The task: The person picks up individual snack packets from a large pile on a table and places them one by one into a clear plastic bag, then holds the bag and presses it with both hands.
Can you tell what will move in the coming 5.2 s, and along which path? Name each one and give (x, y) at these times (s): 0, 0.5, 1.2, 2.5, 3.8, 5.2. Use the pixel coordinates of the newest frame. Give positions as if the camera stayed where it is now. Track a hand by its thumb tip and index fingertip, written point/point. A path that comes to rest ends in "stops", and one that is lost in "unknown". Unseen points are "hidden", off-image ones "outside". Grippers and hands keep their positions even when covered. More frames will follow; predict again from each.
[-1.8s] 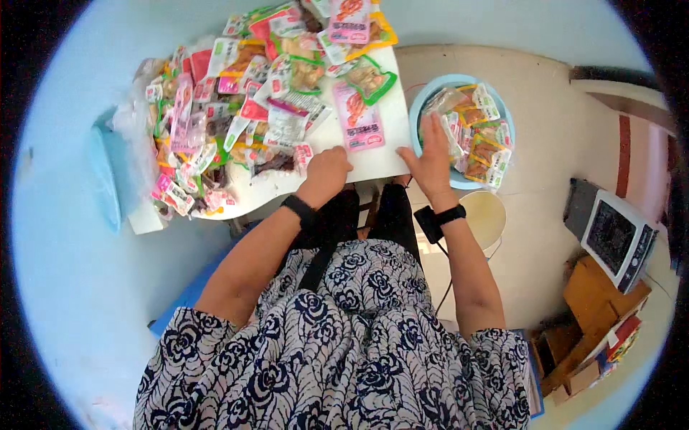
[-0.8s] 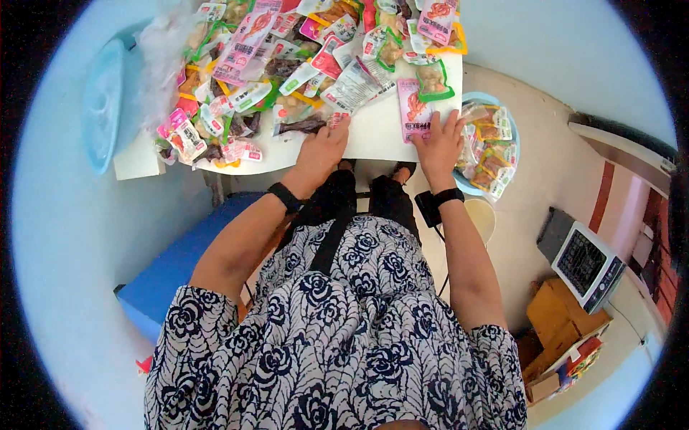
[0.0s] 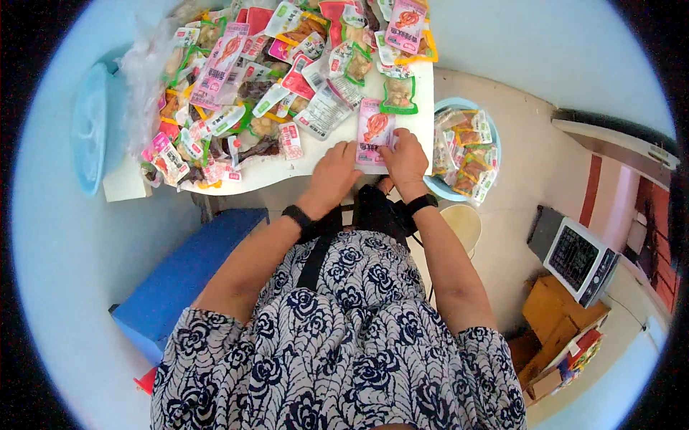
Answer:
pink squid snack packet: (375, 132) (362, 156) (247, 160) (205, 254) stops
clear plastic zip bag: hidden hidden hidden (160, 67) (461, 180) (397, 129)
left hand: (357, 173)/(353, 146) (353, 162)/(350, 157) (259, 154)/(261, 142) (148, 83)/(155, 82) (275, 119)/(285, 110) (257, 111)/(327, 114)
right hand: (382, 150)/(395, 138) (382, 168)/(395, 157) (399, 176)/(414, 169) (470, 176)/(472, 171) (493, 179)/(502, 166) (486, 150)/(471, 121)

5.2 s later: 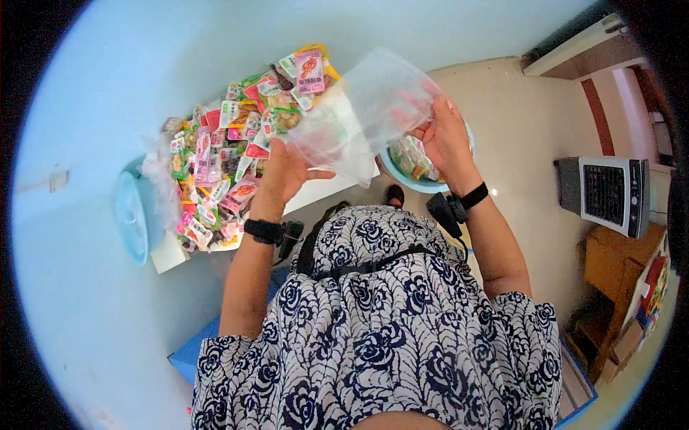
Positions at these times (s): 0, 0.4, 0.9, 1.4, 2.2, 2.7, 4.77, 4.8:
pink squid snack packet: (241, 193) (241, 193) (241, 193) (241, 193) (244, 177) (256, 176) (291, 196) (291, 196)
clear plastic zip bag: (364, 113) (361, 128) (365, 157) (383, 137) (398, 136) (396, 133) (362, 167) (363, 166)
clear packet of dark meat: (236, 193) (236, 193) (236, 193) (236, 193) (236, 193) (266, 191) (324, 163) (325, 160)
left hand: (269, 132)/(321, 128) (319, 150)/(315, 142) (337, 166)/(328, 152) (254, 210)/(241, 203) (282, 204)/(280, 190) (283, 207)/(285, 195) (324, 186)/(322, 179) (327, 182)/(325, 175)
right hand: (437, 93)/(420, 84) (418, 115)/(411, 104) (349, 182)/(353, 163) (376, 160)/(378, 158) (391, 156)/(393, 155) (388, 154)/(391, 153) (392, 162)/(398, 163) (393, 161)/(399, 162)

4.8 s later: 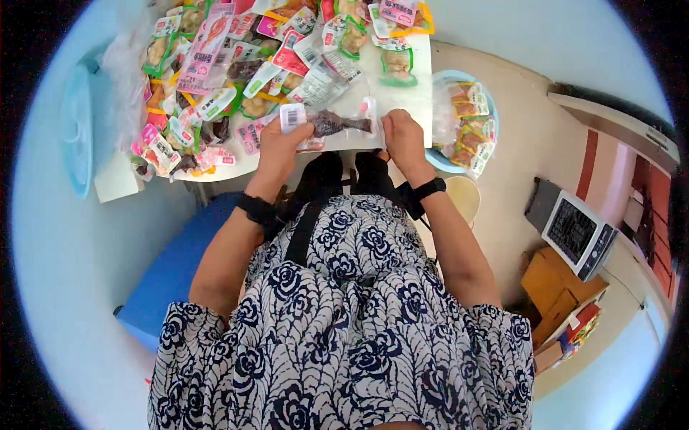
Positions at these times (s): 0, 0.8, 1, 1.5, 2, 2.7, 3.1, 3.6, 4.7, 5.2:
clear plastic zip bag: (350, 113) (356, 112) (362, 107) (380, 117) (390, 116) (394, 111) (400, 116) (403, 112) (410, 117) (410, 116)
clear packet of dark meat: (332, 123) (347, 106) (354, 109) (363, 102) (387, 98) (383, 81) (374, 84) (369, 86) (390, 89) (383, 91)
clear packet of dark meat: (243, 71) (243, 71) (243, 71) (243, 71) (243, 71) (243, 71) (243, 71) (243, 71) (223, 69) (296, 110)
left hand: (308, 126)/(307, 116) (317, 114)/(313, 106) (331, 120)/(327, 111) (340, 118)/(342, 109) (352, 127)/(359, 114) (353, 121)/(358, 125) (359, 118)/(363, 116) (235, 87)/(217, 77) (196, 78)/(189, 72) (305, 133)/(301, 125)
right hand: (385, 118)/(390, 120) (385, 123)/(389, 118) (374, 124)/(378, 120) (359, 141)/(361, 130) (358, 144)/(361, 139) (358, 144)/(351, 127) (361, 136)/(363, 134) (374, 137)/(375, 136) (374, 130)/(377, 130) (375, 125)/(377, 123)

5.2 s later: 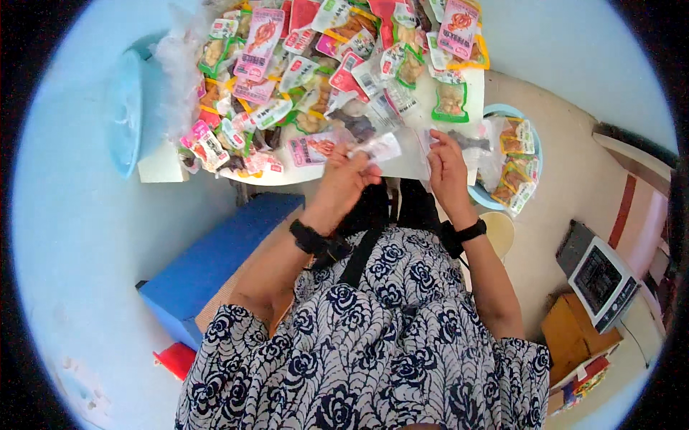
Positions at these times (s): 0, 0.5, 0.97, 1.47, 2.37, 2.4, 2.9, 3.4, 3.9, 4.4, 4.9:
pink squid snack packet: (320, 148) (320, 148) (320, 148) (322, 160) (305, 154) (303, 155) (305, 155) (296, 156) stops
clear packet of dark meat: (357, 128) (370, 132) (378, 139) (325, 131) (374, 149) (374, 150) (371, 147) (373, 145) (366, 154) (366, 147) (386, 162)
left hand: (364, 153)/(361, 144) (366, 152)/(347, 143) (352, 138)/(351, 117) (327, 105)/(337, 93) (358, 176)/(335, 140) (357, 174)/(333, 138) (300, 151)/(302, 134) (369, 159)/(349, 137) (348, 166)/(346, 148) (341, 152)/(343, 142) (357, 161)/(360, 153)
right hand: (431, 154)/(433, 153) (430, 149)/(429, 148) (431, 151)/(431, 149) (424, 154)/(429, 141) (432, 148)/(433, 146) (433, 148)/(433, 146) (433, 151)/(433, 149) (431, 150)/(432, 147) (427, 148)/(432, 142) (428, 149)/(430, 146) (429, 152)/(427, 141)

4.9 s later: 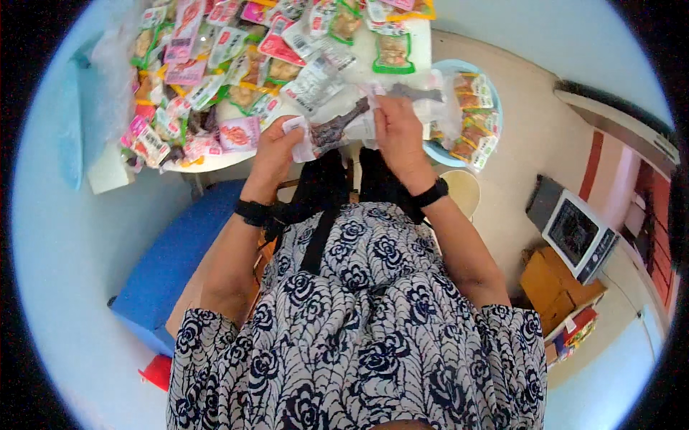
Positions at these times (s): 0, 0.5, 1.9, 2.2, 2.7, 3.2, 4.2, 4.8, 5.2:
clear plastic zip bag: (415, 105) (425, 105) (417, 111) (415, 112) (392, 105) (387, 105) (394, 107) (397, 107) (392, 111)
clear packet of dark meat: (408, 92) (410, 91) (418, 94) (411, 96) (386, 87) (382, 88) (384, 92) stops
clear packet of dark meat: (334, 127) (336, 123) (372, 127) (415, 119) (397, 107) (407, 114) stops
left hand: (302, 130)/(306, 120) (306, 124)/(309, 113) (343, 126)/(345, 114) (369, 125)/(377, 117) (358, 119)/(363, 104) (360, 116)/(369, 118) (298, 156)/(300, 147) (256, 145)/(246, 130) (306, 111)/(282, 91)
right hand: (381, 112)/(377, 100) (385, 118)/(380, 102) (376, 137)/(374, 120) (372, 140)/(368, 124) (362, 145)/(355, 129) (358, 145)/(349, 129) (376, 126)/(371, 106) (388, 128)/(380, 112) (378, 131)/(371, 114)

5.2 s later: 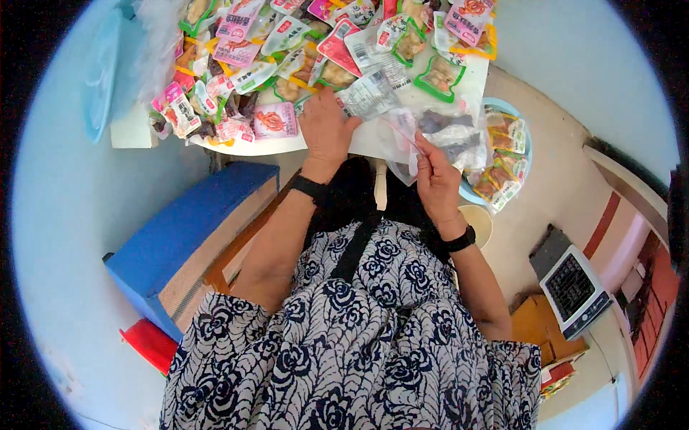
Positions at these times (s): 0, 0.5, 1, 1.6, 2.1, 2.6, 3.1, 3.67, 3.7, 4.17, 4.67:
magenta and white snack packet with silver back: (368, 96) (328, 110) (420, 163) (392, 154) (370, 149) (378, 150) (432, 126) (434, 117) (437, 118) stops
left hand: (353, 118)/(335, 93) (309, 120)/(304, 97) (401, 153)/(389, 124) (393, 164)/(386, 149) (362, 149)/(361, 138) (372, 147)/(371, 135) (395, 126)/(405, 124) (404, 135)/(411, 127) (405, 136)/(412, 129) (342, 80)/(339, 67) (351, 57)/(348, 31)
right hand: (421, 155)/(419, 137) (423, 153)/(423, 135) (413, 158)/(418, 137) (416, 153)/(416, 128) (418, 160)/(412, 133) (417, 157)/(413, 133) (404, 161)/(399, 141) (413, 162)/(407, 137) (415, 161)/(410, 136) stops

